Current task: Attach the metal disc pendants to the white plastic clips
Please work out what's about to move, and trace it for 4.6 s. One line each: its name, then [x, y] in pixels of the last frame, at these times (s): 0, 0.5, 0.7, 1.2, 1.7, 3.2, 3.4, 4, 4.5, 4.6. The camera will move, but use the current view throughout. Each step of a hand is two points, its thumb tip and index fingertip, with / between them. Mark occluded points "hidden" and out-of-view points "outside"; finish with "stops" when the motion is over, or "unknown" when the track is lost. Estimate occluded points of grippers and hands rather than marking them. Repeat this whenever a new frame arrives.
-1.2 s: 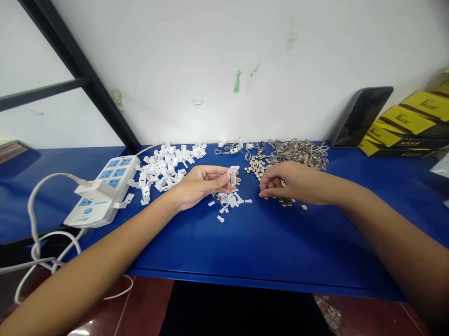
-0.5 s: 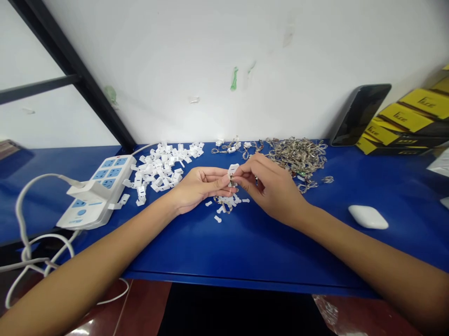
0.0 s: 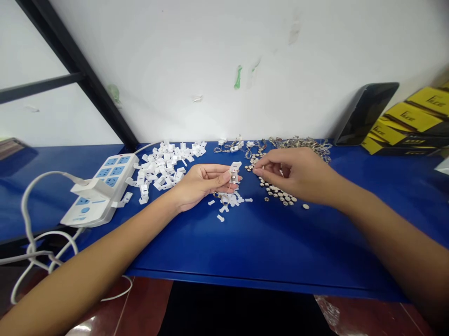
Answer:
small metal disc: hidden hidden [255, 199] [246, 182] [234, 176] hidden [238, 176] [234, 176] stops
right hand: [257, 176]/[257, 177] [262, 201]/[268, 201] [257, 200]/[263, 200] [251, 186]/[248, 184] [245, 181]/[237, 180] [248, 199]/[250, 200] [245, 178]/[243, 180] [258, 175]/[259, 176] [260, 196]/[266, 195] [259, 192]/[265, 194]

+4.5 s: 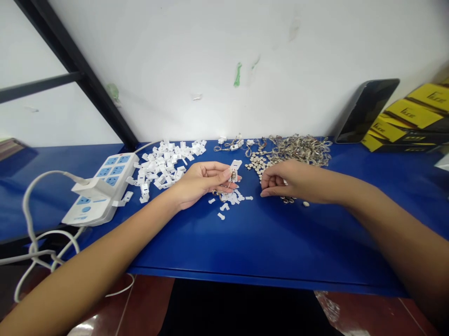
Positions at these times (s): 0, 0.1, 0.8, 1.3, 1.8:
small metal disc: hidden hidden [252, 184] [240, 169] [236, 172]
right hand: [260, 194]/[267, 193] [259, 191]/[265, 192] [254, 185]/[257, 187] [247, 169]/[242, 171] [244, 173]/[239, 177]

